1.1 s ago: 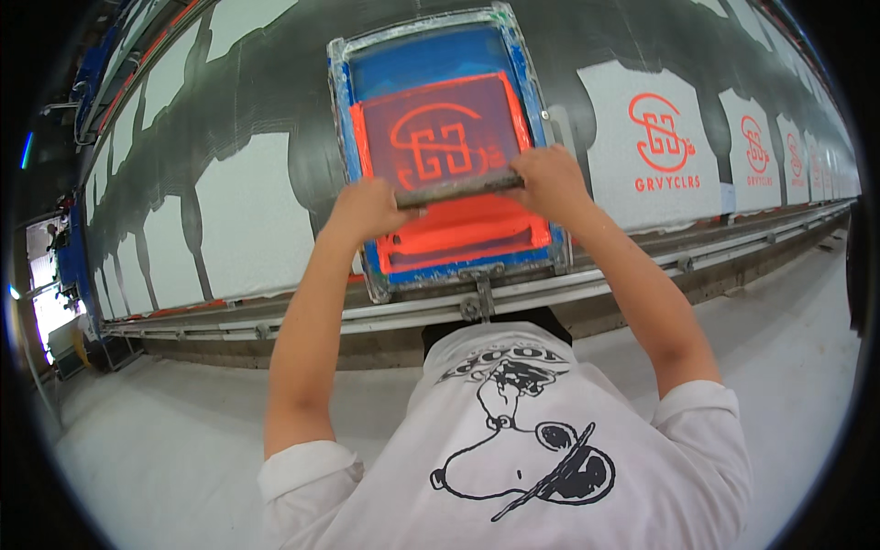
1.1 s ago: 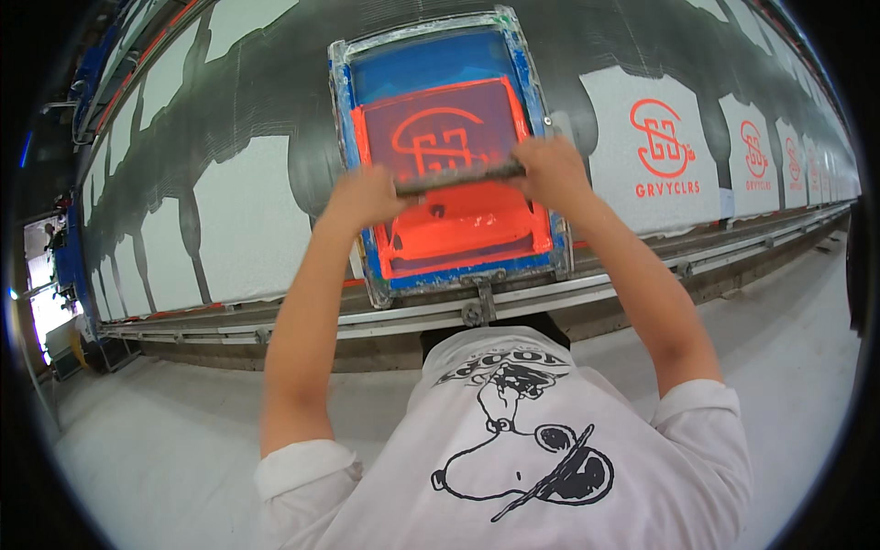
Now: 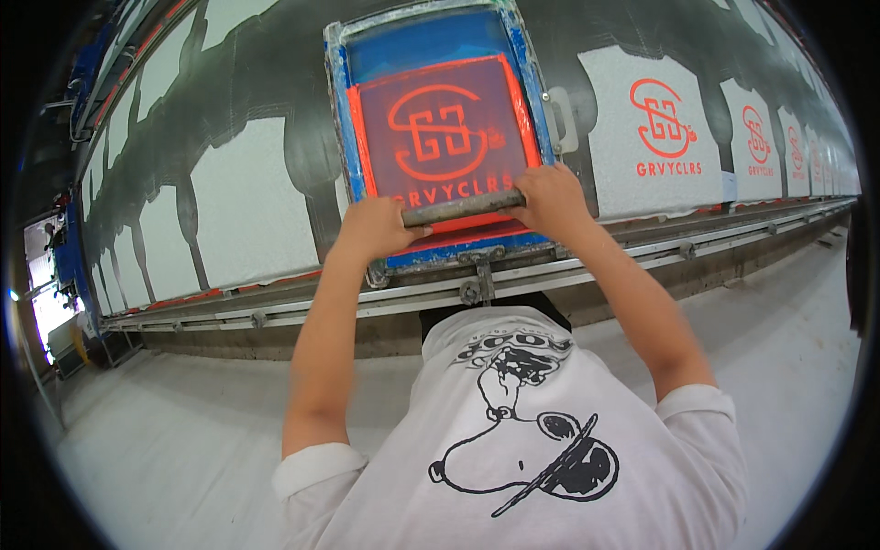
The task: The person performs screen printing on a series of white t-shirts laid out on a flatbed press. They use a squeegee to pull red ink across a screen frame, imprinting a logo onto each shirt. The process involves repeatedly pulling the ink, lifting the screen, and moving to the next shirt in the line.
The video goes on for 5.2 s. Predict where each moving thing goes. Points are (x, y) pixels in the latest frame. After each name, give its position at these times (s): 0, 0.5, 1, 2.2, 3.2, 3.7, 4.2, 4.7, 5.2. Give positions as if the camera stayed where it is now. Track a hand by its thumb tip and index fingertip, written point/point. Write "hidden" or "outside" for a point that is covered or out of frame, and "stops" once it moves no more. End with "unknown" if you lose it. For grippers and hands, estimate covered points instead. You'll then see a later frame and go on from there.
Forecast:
ink-stained squeegee: (463, 209) (442, 66) (465, 203) (457, 130) (477, 236) (311, 257) (247, 228) (245, 143) (251, 190)
blue screen printing frame: (440, 135) (440, 135) (440, 135) (457, 133) (448, 120) (292, 167) (253, 187) (243, 198) (243, 198)
left hand: (425, 234)/(400, 220) (404, 86)/(375, 83) (426, 222)/(405, 210) (441, 146)/(413, 133) (450, 261)/(461, 227) (301, 277)/(295, 247) (237, 240)/(239, 219) (227, 162)/(228, 152) (234, 207)/(229, 199)
right hand: (516, 214)/(522, 192) (479, 65)/(498, 51) (513, 200)/(523, 185) (561, 93)/(578, 95) (570, 71)/(572, 70) (389, 103)/(398, 93) (329, 143)/(343, 128) (313, 139)/(339, 121) (280, 182)/(281, 170)

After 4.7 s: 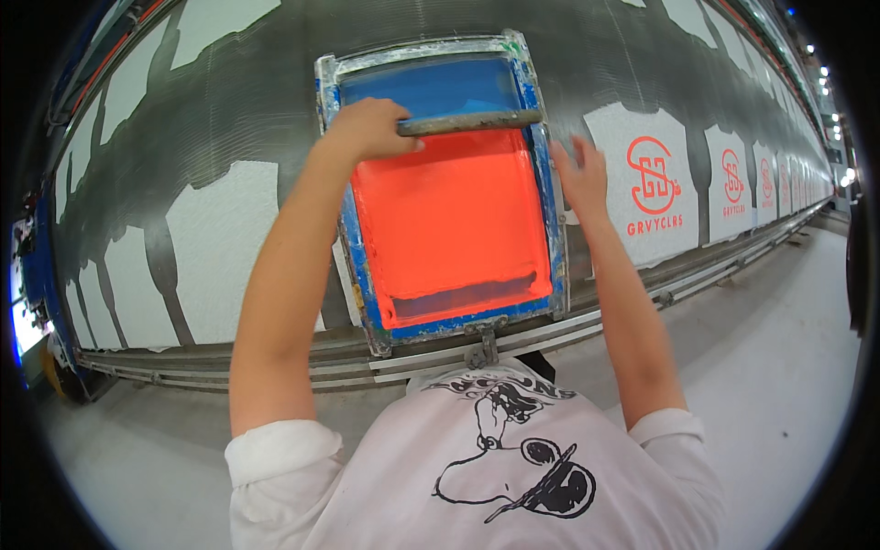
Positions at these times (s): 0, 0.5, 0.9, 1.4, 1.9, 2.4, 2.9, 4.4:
ink-stained squeegee: (451, 126) (451, 190) (464, 279) (442, 123) (468, 290) (449, 166) (450, 164) (451, 119)
left hand: (417, 144)/(402, 131) (413, 210)/(391, 198) (429, 304)/(401, 292) (404, 144)/(366, 137) (429, 308)/(410, 295) (408, 193)/(371, 187) (410, 186)/(383, 178) (430, 137)/(411, 118)
right hand: (550, 149)/(571, 139) (502, 188)/(513, 174) (513, 279)/(523, 267) (486, 121)/(503, 104) (520, 281)/(527, 272) (496, 168)/(517, 151) (496, 166)/(515, 151) (565, 150)/(568, 159)

